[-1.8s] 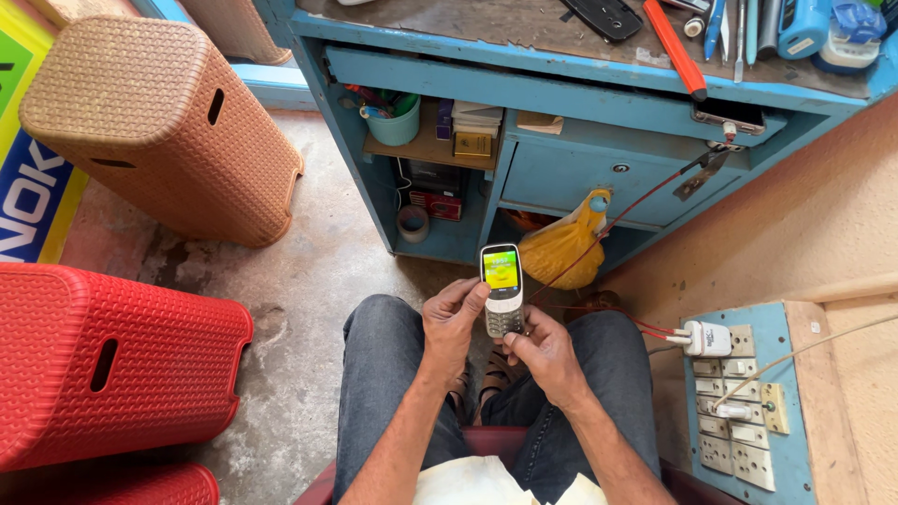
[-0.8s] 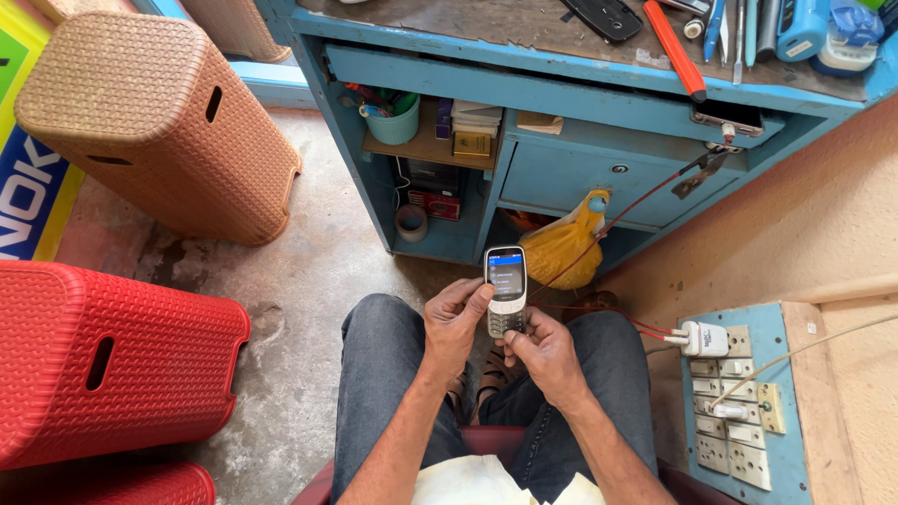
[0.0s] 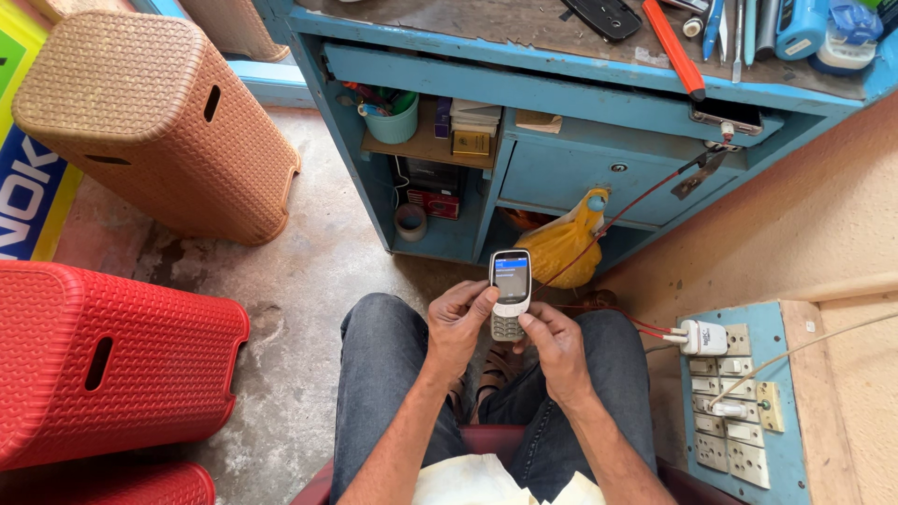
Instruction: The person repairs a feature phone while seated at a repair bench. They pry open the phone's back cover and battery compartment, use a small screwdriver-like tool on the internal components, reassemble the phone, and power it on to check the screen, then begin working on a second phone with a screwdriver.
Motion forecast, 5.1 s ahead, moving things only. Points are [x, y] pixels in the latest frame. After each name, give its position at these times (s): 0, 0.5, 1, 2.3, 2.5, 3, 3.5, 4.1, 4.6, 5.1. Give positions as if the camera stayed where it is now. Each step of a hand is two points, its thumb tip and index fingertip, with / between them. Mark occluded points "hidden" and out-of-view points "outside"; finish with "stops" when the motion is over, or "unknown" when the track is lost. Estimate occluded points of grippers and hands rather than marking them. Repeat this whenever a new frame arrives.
right hand: [526, 318]/[510, 317] [521, 325]/[508, 318] [502, 335]/[499, 320] [516, 329]/[498, 320] [515, 330]/[497, 319] [530, 318]/[517, 320] [520, 327]/[508, 316] [510, 333]/[503, 321] [510, 333]/[503, 319] [519, 329]/[500, 320]

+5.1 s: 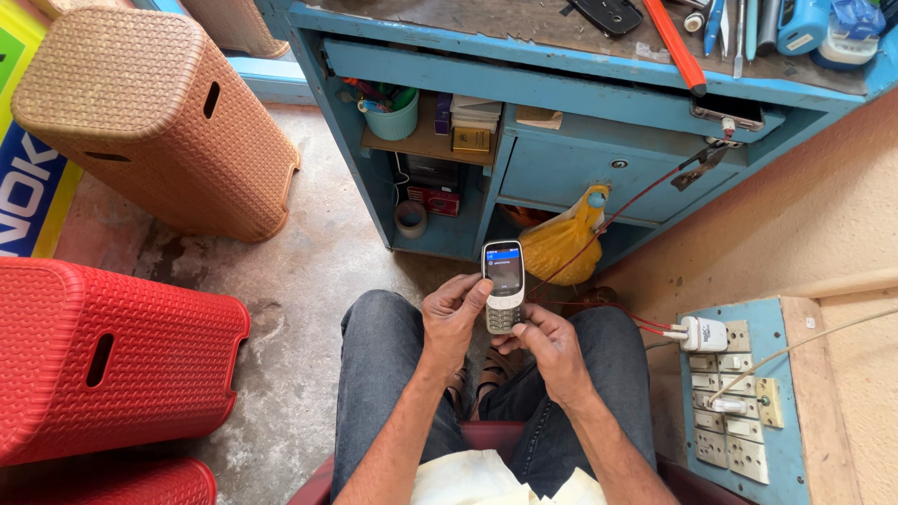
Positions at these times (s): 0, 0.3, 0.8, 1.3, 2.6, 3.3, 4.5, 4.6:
small screwdriver with white and purple handle: [697, 15] [697, 15] [697, 15] [697, 15] [696, 40] outside [672, 125] [631, 206]
left hand: [486, 286]/[495, 276] [498, 294]/[506, 285] [499, 296]/[506, 288] [500, 289]/[503, 265] [487, 273]/[522, 276] [493, 276]/[524, 277] [497, 262]/[529, 265] [494, 266]/[524, 259]
right hand: [520, 326]/[500, 317] [530, 315]/[511, 315] [530, 315]/[510, 316] [500, 327]/[509, 309] [706, 52]/[686, 39] outside [654, 131]/[647, 147] [611, 210]/[606, 218]

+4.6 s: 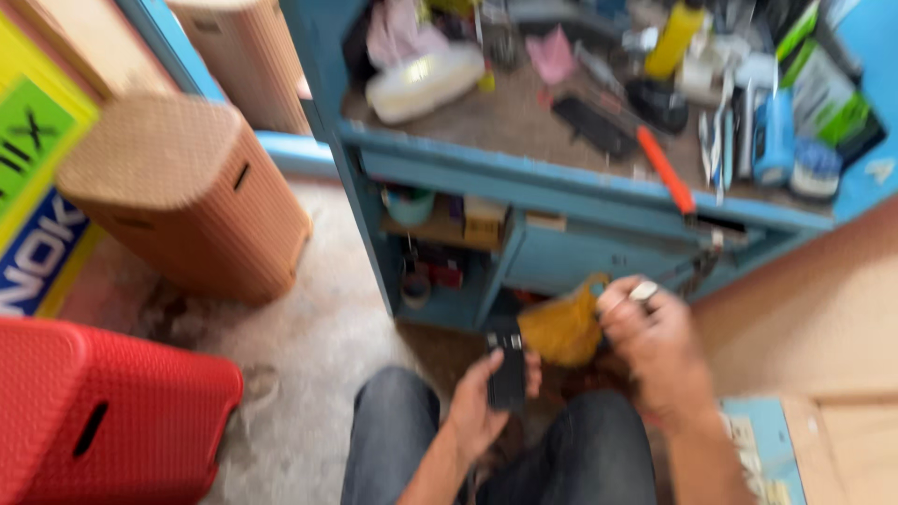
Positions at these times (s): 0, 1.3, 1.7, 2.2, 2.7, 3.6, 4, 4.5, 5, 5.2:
feature phone with white front and black back: [507, 372] [520, 385] [520, 381] [490, 366] [489, 367] [498, 365] [494, 363] [490, 361] [481, 358] [479, 356]
small screwdriver with white and purple handle: [631, 300] [592, 454] [595, 450] [628, 461] [595, 441] [580, 445] [576, 437] [572, 433] [563, 423] [561, 423]
left hand: [499, 348]/[528, 342] [530, 420]/[543, 370] [539, 402]/[547, 359] [513, 380]/[516, 340] [511, 379]/[514, 341] [517, 384]/[519, 346] [512, 382]/[516, 346] [509, 380]/[513, 345] [502, 377]/[508, 342] [499, 374]/[504, 340]
right hand: [612, 303]/[608, 309] [554, 433]/[552, 427] [555, 429]/[556, 419] [642, 428]/[629, 423] [596, 448]/[611, 441] [571, 447]/[588, 429] [571, 435]/[582, 424] [564, 431]/[580, 415] [560, 426]/[571, 416] [558, 422]/[567, 409]

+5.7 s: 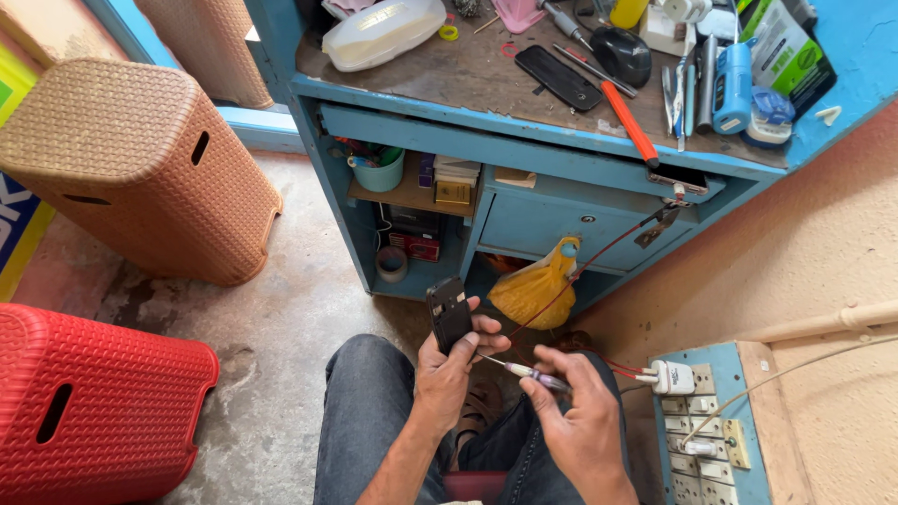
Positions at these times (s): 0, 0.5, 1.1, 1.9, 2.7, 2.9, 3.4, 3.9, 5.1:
feature phone with white front and black back: [450, 317] [455, 317] [449, 316] [460, 337] [471, 332] [475, 332] [473, 333] stops
small screwdriver with white and purple handle: [533, 375] [533, 379] [605, 328] [536, 68] [512, 400] [514, 403] [520, 405] [525, 395] [519, 398]
left hand: [473, 335]/[478, 302] [474, 335]/[479, 303] [462, 329]/[470, 298] [436, 320]/[488, 317] [446, 322]/[495, 311] [452, 322]/[495, 311] [449, 320]/[495, 313] [435, 318]/[492, 317] [437, 317]/[496, 320]
right hand: [526, 378]/[539, 363] [528, 380]/[536, 367] [616, 349]/[620, 338] [522, 88]/[534, 74] [486, 393]/[489, 384] [487, 394]/[489, 381] [493, 404]/[507, 377] [531, 408]/[536, 391] [529, 409]/[532, 392]

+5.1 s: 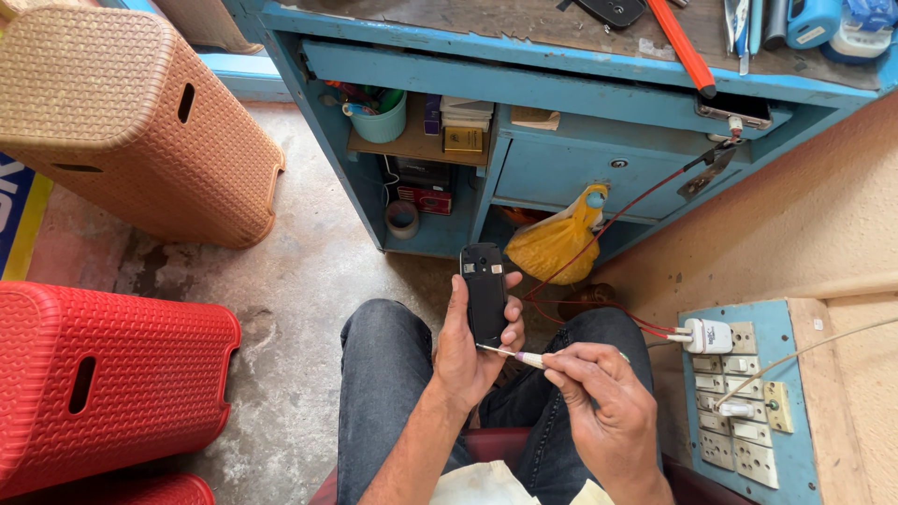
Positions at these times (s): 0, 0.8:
small screwdriver with white and purple handle: [542, 362] [582, 332]
left hand: [451, 278]/[515, 278] [507, 305]/[511, 274]
right hand: [552, 372]/[555, 356] [589, 342]/[596, 326]

